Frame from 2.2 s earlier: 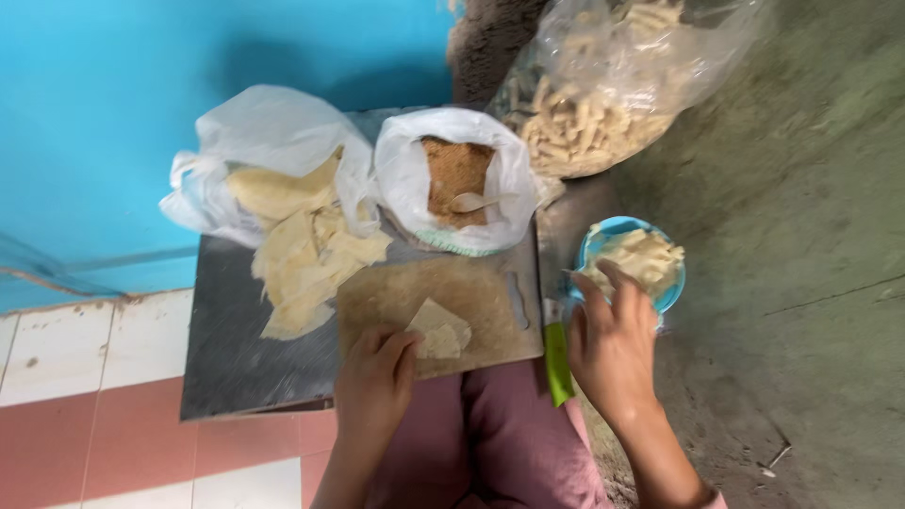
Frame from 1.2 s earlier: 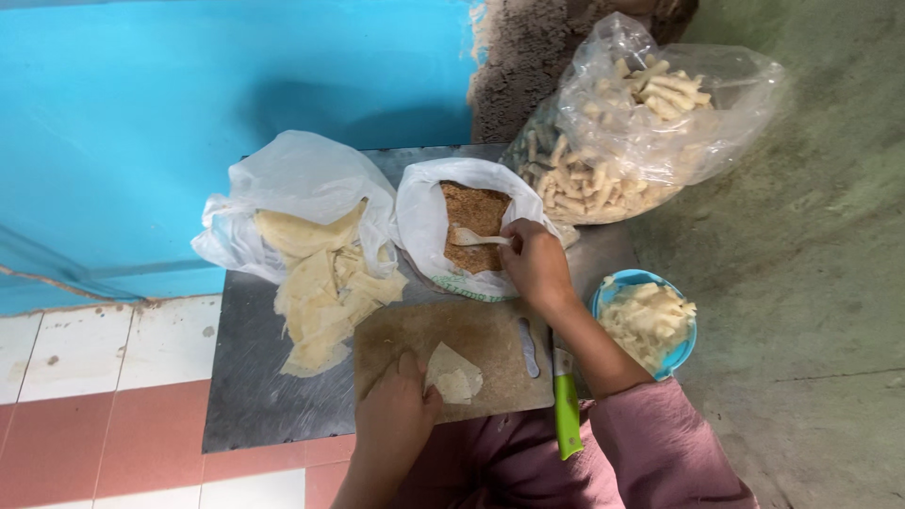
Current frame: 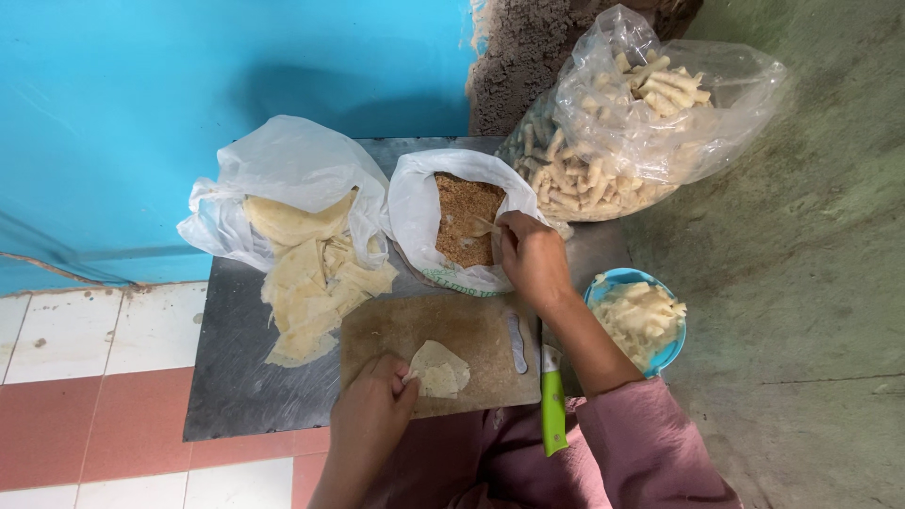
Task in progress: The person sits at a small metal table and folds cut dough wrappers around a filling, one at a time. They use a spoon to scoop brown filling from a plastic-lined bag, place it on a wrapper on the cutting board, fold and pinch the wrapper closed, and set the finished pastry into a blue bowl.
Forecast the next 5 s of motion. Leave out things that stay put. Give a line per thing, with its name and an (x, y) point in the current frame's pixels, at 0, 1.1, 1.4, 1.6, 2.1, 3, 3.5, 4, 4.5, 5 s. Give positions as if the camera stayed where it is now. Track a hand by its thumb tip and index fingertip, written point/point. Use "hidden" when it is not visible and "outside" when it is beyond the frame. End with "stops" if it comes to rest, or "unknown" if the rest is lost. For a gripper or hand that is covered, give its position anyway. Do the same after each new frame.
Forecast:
small white plastic spoon: (484, 228) (468, 230) (474, 234) (476, 240) (486, 242) (454, 381) (485, 239) stops
left hand: (413, 382)/(403, 377) (406, 378)/(392, 377) (403, 378)/(392, 377) (399, 383)/(394, 378) (397, 385)/(394, 381) (401, 385)/(397, 381) (404, 389)/(408, 379) (404, 382)/(400, 373) (400, 377)/(395, 372) (391, 392)/(398, 369)
right hand: (503, 229)/(499, 219) (491, 221)/(488, 216) (506, 226)/(502, 225) (509, 232)/(504, 231) (526, 239)/(522, 237) (476, 439)/(463, 420) (496, 274)/(494, 236) (444, 363)/(453, 360) (434, 364)/(436, 348) (448, 397)/(424, 369)

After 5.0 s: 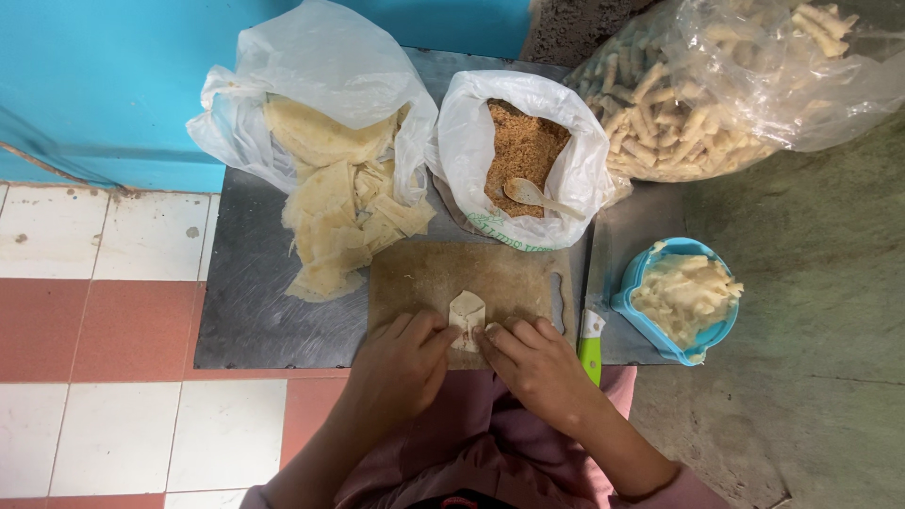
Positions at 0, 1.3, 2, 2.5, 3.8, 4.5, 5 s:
small stack of cut dough wrappers: hidden hidden hidden hidden hidden (325, 219) (308, 226)
left hand: (446, 355)/(455, 332) (457, 316)/(447, 313) (457, 319)/(449, 318) (444, 340)/(457, 312) (377, 318)/(351, 283) (315, 223)/(307, 205) (306, 251)/(292, 213)
right hand: (500, 365)/(479, 333) (478, 320)/(478, 311) (475, 329)/(474, 315) (481, 331)/(477, 309) (900, 53)/(904, 44) (621, 399)/(619, 391) (592, 403)/(590, 394)

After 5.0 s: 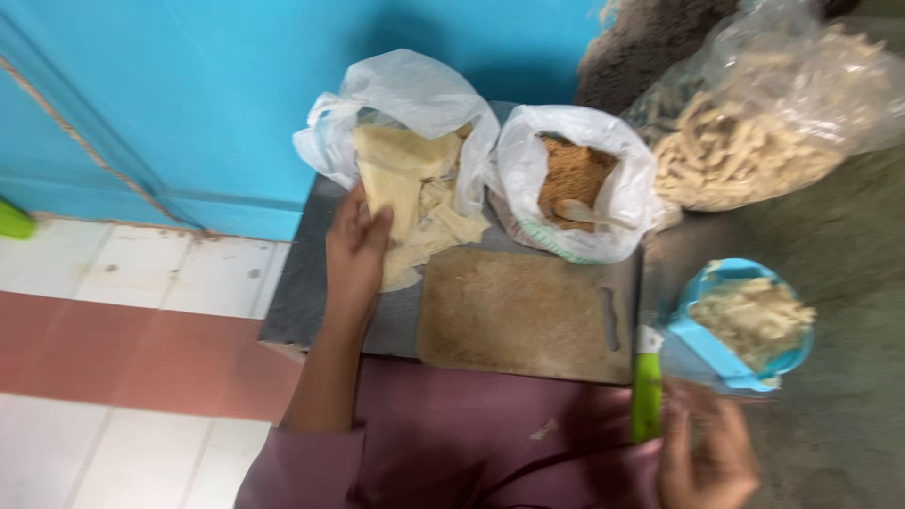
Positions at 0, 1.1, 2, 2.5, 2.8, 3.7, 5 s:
cut dough wrapper: (389, 195) (529, 337) (516, 323) (552, 349) (552, 349) (543, 356) (512, 357)
small stack of cut dough wrappers: (389, 195) (518, 334) (435, 316) (389, 307) stops
left hand: (387, 209)/(378, 178) (523, 377)/(516, 338) (443, 307)/(430, 281) (531, 341)/(524, 330) (537, 343)/(525, 300) (534, 343)/(530, 305) (485, 343)/(478, 307)
right hand: (678, 395)/(676, 382) (535, 369)/(528, 360) (539, 372)/(526, 323) (804, 361)/(797, 340) (747, 343)/(740, 332) (685, 325)/(734, 318) (696, 374)/(722, 346)

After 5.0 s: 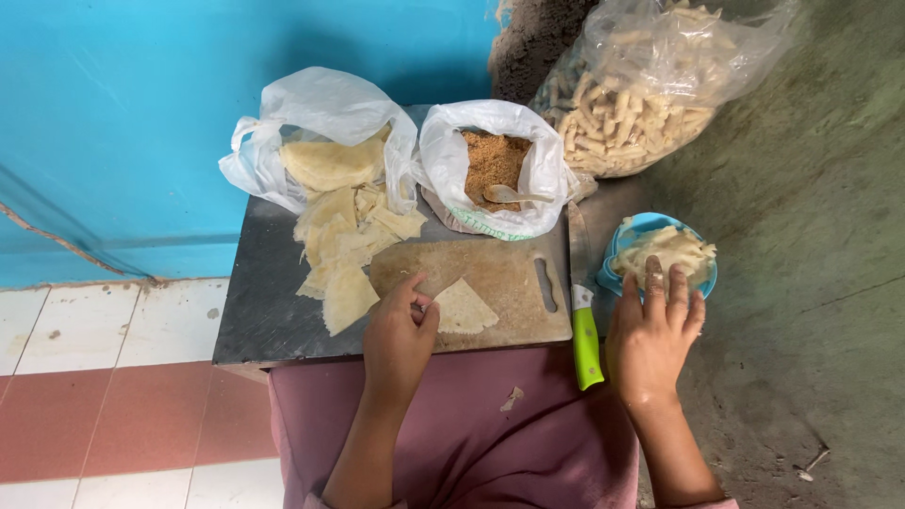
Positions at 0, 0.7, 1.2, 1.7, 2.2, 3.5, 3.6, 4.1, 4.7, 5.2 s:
small white plastic spoon: (512, 195) (492, 185) (505, 191) (512, 195) (487, 310) (497, 193) stops
left hand: (436, 306)/(424, 276) (440, 306)/(430, 302) (432, 322)/(422, 324) (434, 323)/(424, 329) (429, 324)/(427, 321) (436, 324)/(434, 315) (436, 325)/(434, 315) (438, 323)/(433, 306) (450, 345)/(444, 326) (451, 312)/(440, 306)
right hand: (618, 301)/(633, 272) (514, 179)/(519, 176) (543, 185)/(539, 187) (560, 191)/(555, 191) (535, 315)/(529, 307) (480, 312)/(492, 285) (477, 318)/(480, 279) (461, 311)/(458, 267) (474, 343)/(467, 327) (465, 321)/(470, 316)

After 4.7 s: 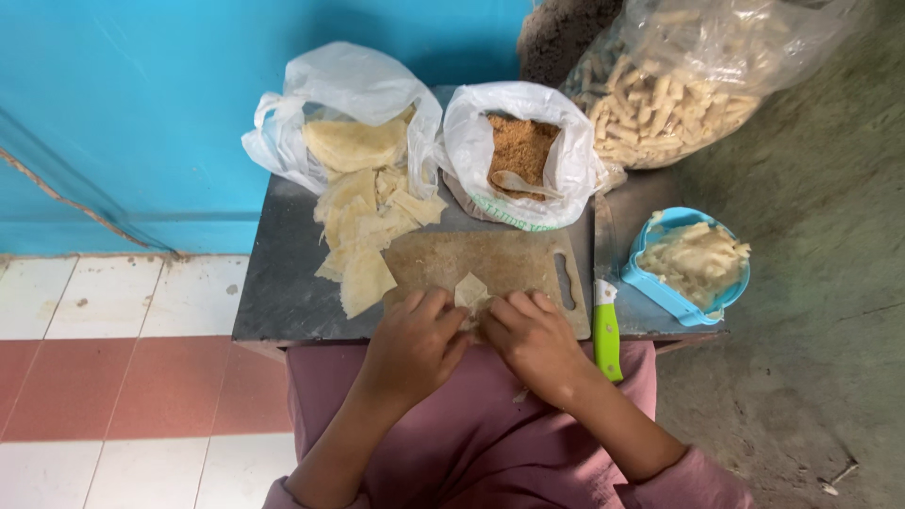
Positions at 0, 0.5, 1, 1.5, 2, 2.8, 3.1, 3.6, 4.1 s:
cut dough wrapper: (471, 300) (476, 292) (468, 292) (469, 288) (467, 276) (467, 232) hidden hidden hidden
small stack of cut dough wrappers: (365, 281) (365, 281) (365, 281) (365, 281) (365, 281) (365, 281) (365, 281) (361, 269) (424, 242)
left hand: (467, 338)/(462, 318) (469, 303)/(458, 297) (459, 307)/(454, 304) (458, 306)/(452, 295) (449, 305)/(451, 263) (318, 247)/(299, 218) (321, 232)/(307, 216) (299, 227)/(297, 223) (387, 258)/(387, 245)
right hand: (492, 336)/(486, 320) (483, 313)/(489, 308) (478, 311)/(481, 301) (481, 310)/(483, 296) (496, 310)/(481, 263) (497, 241)/(496, 227) outside (390, 265)/(377, 250) (415, 236)/(413, 240)

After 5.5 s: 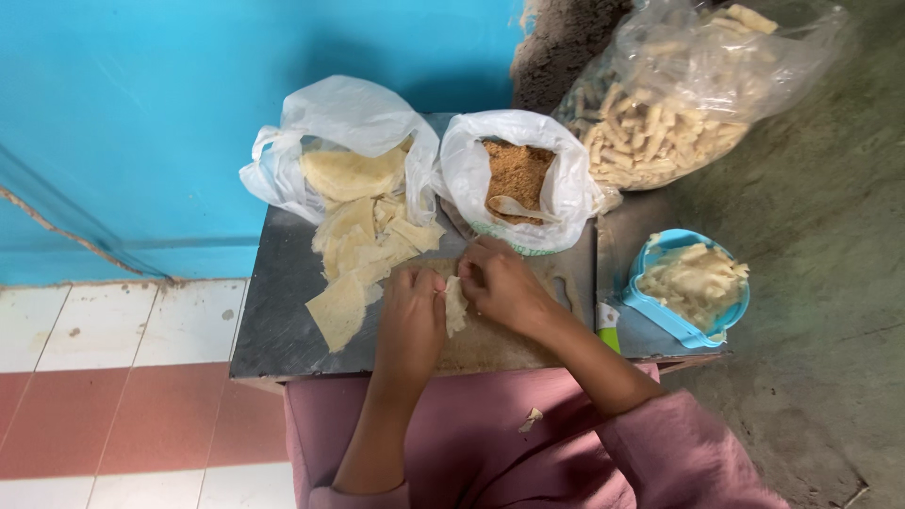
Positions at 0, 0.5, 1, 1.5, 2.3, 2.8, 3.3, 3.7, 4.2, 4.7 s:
cut dough wrapper: (454, 304) (500, 330) (499, 320) (499, 320) (486, 316) (489, 319) (471, 313) (480, 320) stops
left hand: (443, 296)/(440, 284) (484, 311)/(490, 293) (479, 308)/(465, 278) (471, 330)/(453, 329) (474, 318)/(466, 288) (465, 321)/(450, 290) (457, 330)/(442, 295) (452, 323)/(445, 306) (462, 326)/(449, 323) (465, 322)/(454, 316)
right hand: (469, 282)/(470, 275) (560, 260)/(556, 246) (566, 232)/(567, 223) (681, 309)/(682, 298) (684, 334)/(693, 317) (631, 337)/(607, 307) (512, 319)/(482, 282) (526, 316)/(502, 276) (525, 326)/(496, 285) (541, 270)/(526, 243)

